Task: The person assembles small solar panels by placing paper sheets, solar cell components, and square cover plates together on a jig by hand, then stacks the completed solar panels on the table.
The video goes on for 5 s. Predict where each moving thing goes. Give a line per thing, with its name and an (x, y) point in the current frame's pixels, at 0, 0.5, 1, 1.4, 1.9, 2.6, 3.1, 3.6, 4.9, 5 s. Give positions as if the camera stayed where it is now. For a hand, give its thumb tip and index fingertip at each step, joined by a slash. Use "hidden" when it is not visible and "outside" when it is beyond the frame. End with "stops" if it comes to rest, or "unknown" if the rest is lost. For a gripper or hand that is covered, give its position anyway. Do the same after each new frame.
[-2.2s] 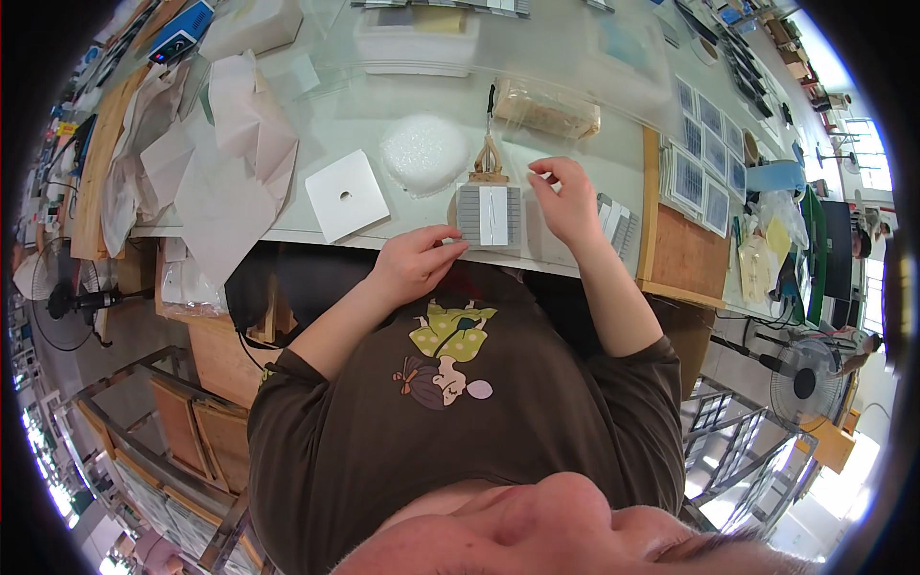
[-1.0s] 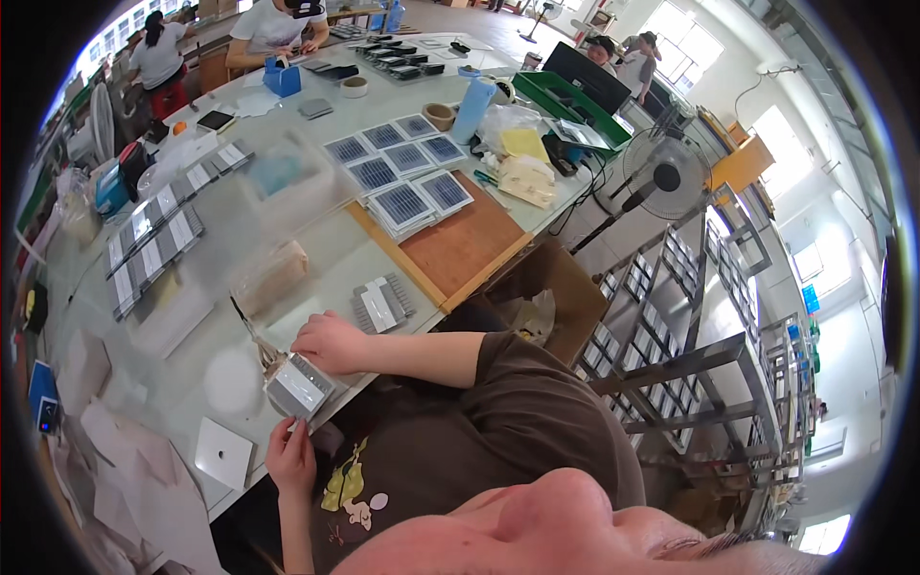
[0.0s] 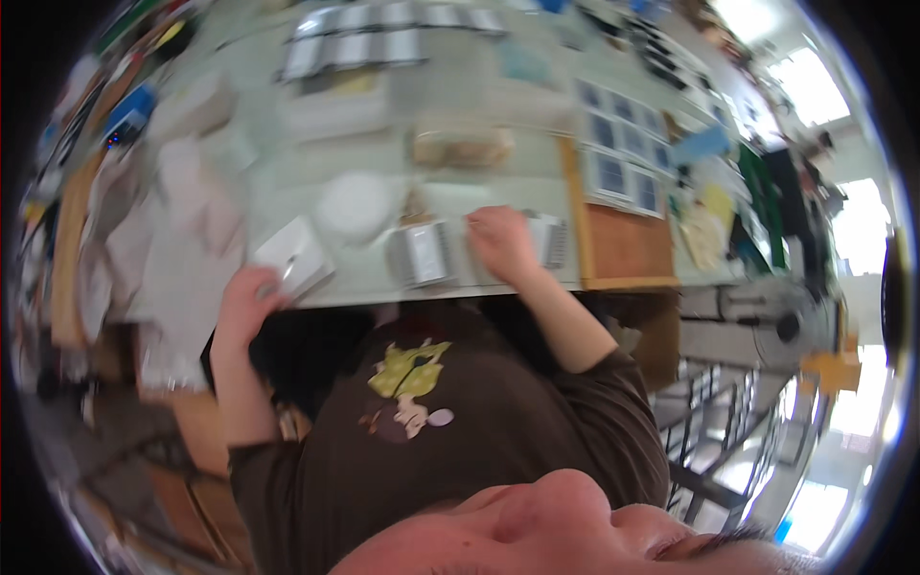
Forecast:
white square cover plate with hole: (292, 259) (380, 244) (422, 253) (422, 255) (419, 257) hidden hidden hidden hidden hidden
left hand: (279, 300)/(271, 285) (370, 290)/(375, 283) (406, 271)/(396, 284) (408, 273)/(392, 286) (395, 284)/(397, 271) (381, 236)/(360, 237) (388, 290)/(393, 299) (395, 282)/(398, 298) (347, 228)/(344, 228) (347, 228)/(344, 228)
right hand: (474, 232)/(472, 223) (440, 252)/(436, 252) (444, 266)/(450, 238) (443, 272)/(452, 237) (463, 283)/(446, 264) (454, 272)/(461, 247) (446, 267)/(453, 251) (449, 263)/(462, 256) (473, 178)/(484, 149) (470, 175)/(481, 146)

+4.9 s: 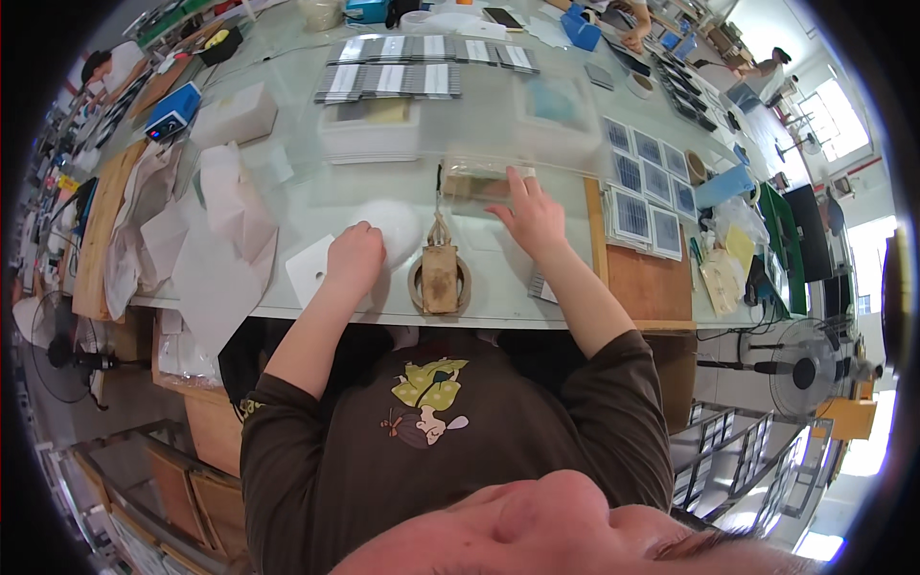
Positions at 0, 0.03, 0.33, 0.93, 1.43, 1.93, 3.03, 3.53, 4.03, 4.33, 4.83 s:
clear glass square: hidden hidden (495, 183) (509, 194) (442, 280) (440, 279) (440, 279) hidden hidden hidden hidden
translucent film sheet: hidden hidden hidden hidden hidden hidden (389, 253) (440, 278) stops
left hand: (376, 248)/(373, 247) (376, 248)/(373, 247) (377, 249)/(374, 252) (374, 252)/(376, 244) (378, 249)/(377, 247) (377, 249)/(374, 248) (382, 266)/(388, 258) (420, 281)/(428, 281) (419, 277)/(409, 282) stops
right hand: (500, 212)/(513, 184) (498, 208)/(510, 180) (508, 193)/(513, 177) (534, 194)/(532, 192) (470, 292)/(482, 268) (482, 298)/(489, 279) (465, 295)/(462, 279) (461, 294)/(471, 264) (465, 282)/(478, 259) stops

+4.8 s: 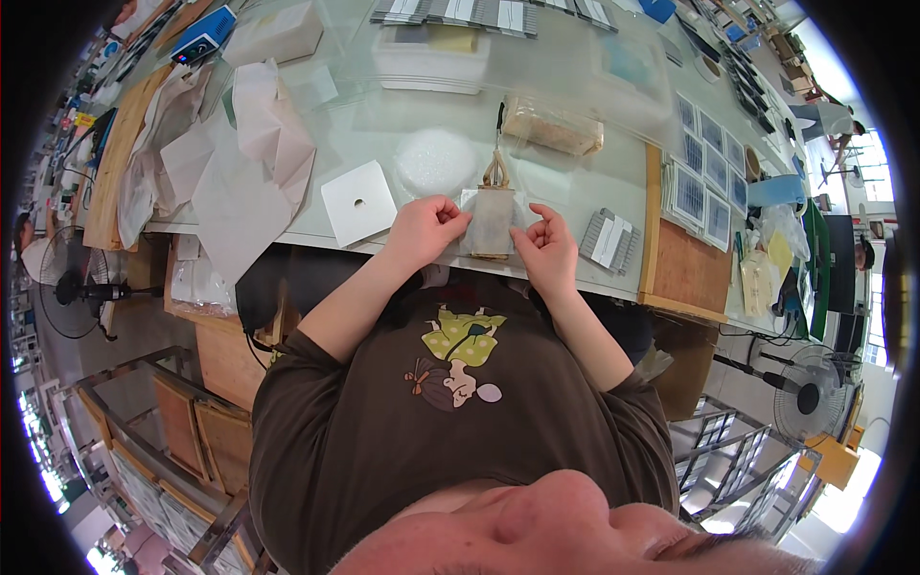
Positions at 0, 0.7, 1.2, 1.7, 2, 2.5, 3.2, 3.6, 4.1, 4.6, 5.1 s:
striped solar cell: (609, 240) (606, 241) (595, 245) (593, 243) (595, 237) (596, 239) (497, 225) stops
left hand: (468, 218)/(455, 223) (457, 260)/(459, 244) (456, 258)/(461, 246) (457, 257)/(461, 246) (457, 257)/(461, 245) (457, 258)/(460, 246) (458, 260)/(457, 252) (459, 258)/(462, 245) (455, 261)/(468, 251) stops
right hand: (515, 232)/(531, 209) (608, 242)/(629, 217) (597, 247)/(615, 223) (592, 263)/(610, 213) (593, 259)/(611, 211) (604, 239)/(615, 220) (508, 206)/(507, 199) (504, 204)/(504, 195) (503, 204)/(503, 196) (537, 196)/(535, 187) (530, 203)/(525, 196)

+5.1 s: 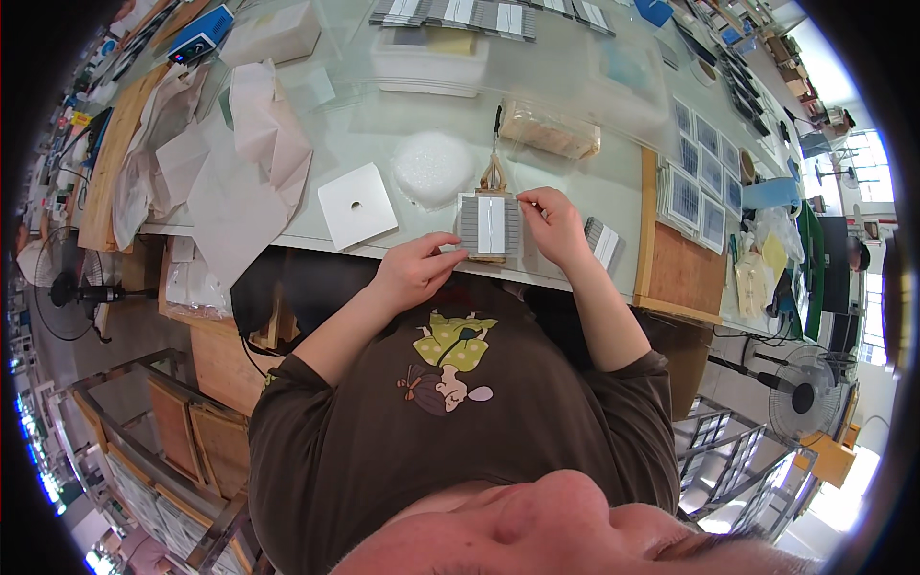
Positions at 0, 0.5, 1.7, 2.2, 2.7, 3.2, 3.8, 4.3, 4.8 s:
white square cover plate with hole: (356, 206) (356, 206) (340, 196) (494, 206) (491, 222) (489, 223) (491, 220) hidden hidden
left hand: (449, 265)/(463, 255) (448, 266)/(463, 255) (325, 212)/(324, 205) (467, 236)/(461, 212) (468, 239)/(453, 248) (467, 243)/(450, 245) (452, 229)/(472, 219) (475, 195)/(456, 187) (446, 243)/(450, 254)
right hand: (527, 206)/(522, 199) (524, 206)/(521, 199) (543, 211)/(544, 205) (514, 225)/(510, 220) (507, 238)/(522, 213) (506, 244)/(526, 214) (531, 257)/(520, 240) (517, 248)/(528, 227) (527, 241)/(532, 222)

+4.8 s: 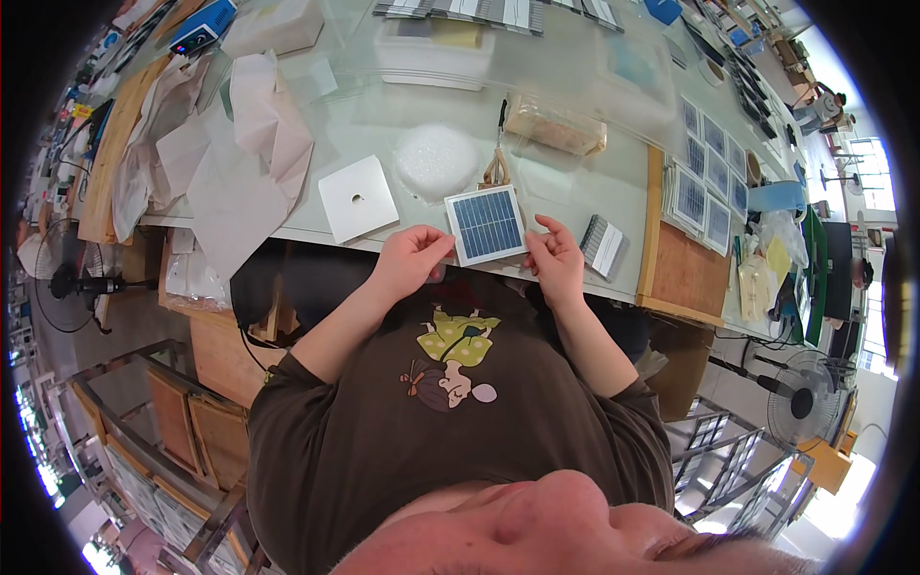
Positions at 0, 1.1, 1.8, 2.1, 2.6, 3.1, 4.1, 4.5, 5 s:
striped solar cell: (486, 226) (486, 224) (488, 223) (488, 224) (641, 232) (722, 221) stops
clear glass square: hidden hidden hidden hidden hidden hidden (609, 109) (513, 220) hidden
translucent film sheet: hidden hidden hidden hidden hidden hidden hidden (381, 141) (472, 252)
left hand: (447, 238)/(451, 249) (456, 252)/(457, 261) (461, 244)/(457, 258) (455, 248)/(452, 262) (444, 207)/(437, 206) (425, 175)/(422, 175) (423, 169)/(420, 168) (370, 154)/(382, 150) (452, 233)/(477, 234)
right hand: (530, 237)/(535, 218) (523, 237)/(530, 221) (526, 236)/(532, 227) (519, 237)/(518, 238) (664, 250)/(657, 248) (712, 211)/(715, 210) (619, 114)/(615, 107) (553, 207)/(546, 195) (505, 245)/(507, 214)

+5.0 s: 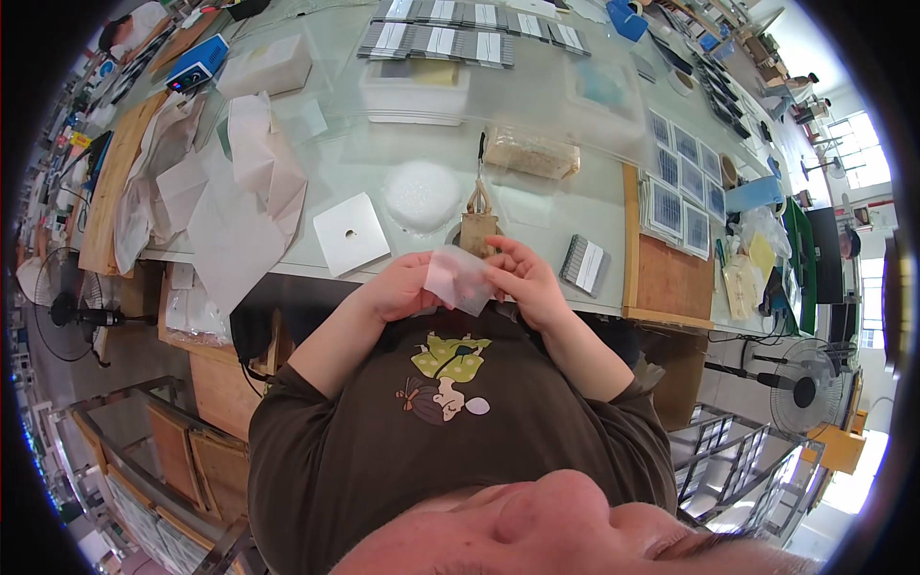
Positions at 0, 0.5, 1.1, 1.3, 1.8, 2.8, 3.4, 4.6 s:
translucent film sheet: (460, 277) (483, 244) (476, 247) (478, 247) (476, 249) (476, 249) hidden hidden
striped solar cell: (584, 264) (584, 264) (584, 264) (584, 264) (582, 264) (583, 256) (480, 251) (477, 250)
left hand: (440, 262)/(464, 261) (459, 232)/(463, 216) (454, 236)/(442, 207) (454, 237)/(442, 208) (446, 279)/(445, 258) (446, 286)/(450, 277) stops
right hand: (491, 270)/(491, 240) (509, 247)/(518, 225) (498, 255)/(514, 234) (499, 253)/(514, 233) (579, 260)/(598, 236) (590, 238)/(595, 233) (472, 231)/(473, 224) (518, 213)/(517, 205)

